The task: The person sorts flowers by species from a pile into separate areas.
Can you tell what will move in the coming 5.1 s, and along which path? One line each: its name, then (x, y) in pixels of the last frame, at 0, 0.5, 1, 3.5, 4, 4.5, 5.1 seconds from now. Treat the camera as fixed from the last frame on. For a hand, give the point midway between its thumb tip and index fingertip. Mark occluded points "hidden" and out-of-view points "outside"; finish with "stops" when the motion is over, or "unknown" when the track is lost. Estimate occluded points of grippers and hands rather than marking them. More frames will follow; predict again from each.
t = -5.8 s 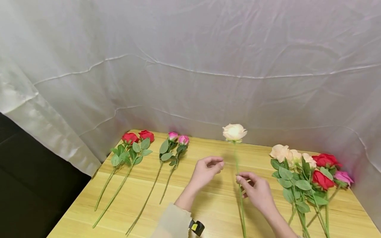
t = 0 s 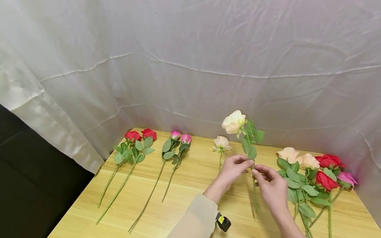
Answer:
leafy cream rose: (251, 155) (249, 154) (240, 146) (216, 167) (217, 167) (213, 166) (212, 166)
leafless pink rose: (336, 195) (336, 195) (336, 195) (336, 195) (343, 193) (345, 192) (327, 174)
left hand: (254, 162) (252, 161) (243, 156) (219, 175) (218, 174) (215, 172) (213, 165)

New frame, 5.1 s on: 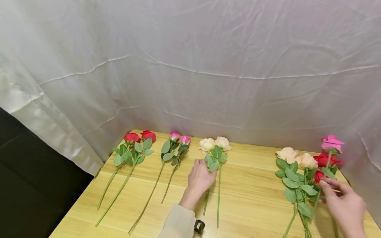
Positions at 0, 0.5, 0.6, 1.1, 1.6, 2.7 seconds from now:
leafy cream rose: (211, 167) (207, 147) stops
leafless pink rose: (325, 173) (293, 163) (287, 161) (256, 161) (245, 161) (225, 153)
left hand: (212, 165) (222, 152) (225, 150) (243, 148) (245, 152) (225, 148)
right hand: (321, 179) (291, 169) (286, 168) (259, 167) (247, 168) (264, 163)

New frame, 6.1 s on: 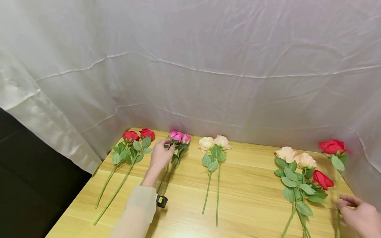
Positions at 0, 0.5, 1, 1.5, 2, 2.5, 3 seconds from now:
red rose with straight stem: (338, 180) (316, 162) (283, 153) (256, 151) (245, 151) (240, 148) (223, 141)
left hand: (175, 143) (186, 139) (216, 143) (239, 149) (247, 156) (243, 155) (226, 148)
right hand: (342, 202) (317, 184) (284, 176) (257, 173) (246, 176) (244, 174) (273, 168)

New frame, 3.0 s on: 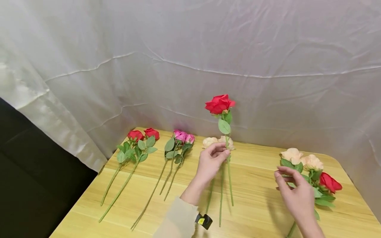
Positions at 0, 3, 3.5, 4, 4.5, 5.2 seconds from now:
red rose with straight stem: (227, 141) (130, 154) (130, 159) stops
leafy peach rose: (312, 178) hidden (321, 185) (316, 177) (295, 170) (261, 166)
left hand: (229, 148) (131, 154) (143, 145) (173, 142) (203, 141) (237, 150)

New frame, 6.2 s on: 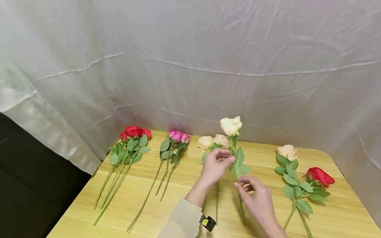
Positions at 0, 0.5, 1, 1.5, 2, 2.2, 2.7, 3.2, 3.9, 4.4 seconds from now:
leafy peach rose: (234, 165) (222, 158) (210, 158) (208, 162) (212, 166) stops
leafy peach rose: (293, 181) (293, 181) (293, 181) (293, 181) (292, 181) (292, 181) (295, 179) (296, 171) (277, 177) (274, 181)
red rose with curved stem: (302, 192) (302, 192) (302, 192) (302, 192) (302, 192) (302, 192) (302, 192) (297, 187) (285, 189) (285, 194)
left hand: (234, 155) (222, 148) (212, 145) (209, 150) (213, 155) (213, 156) (211, 152) (214, 148) (233, 156) (233, 157)
right hand: (237, 183) (262, 179) (299, 189) (299, 210) (300, 213) (300, 213) (300, 208) (298, 195) (289, 196) (295, 216)

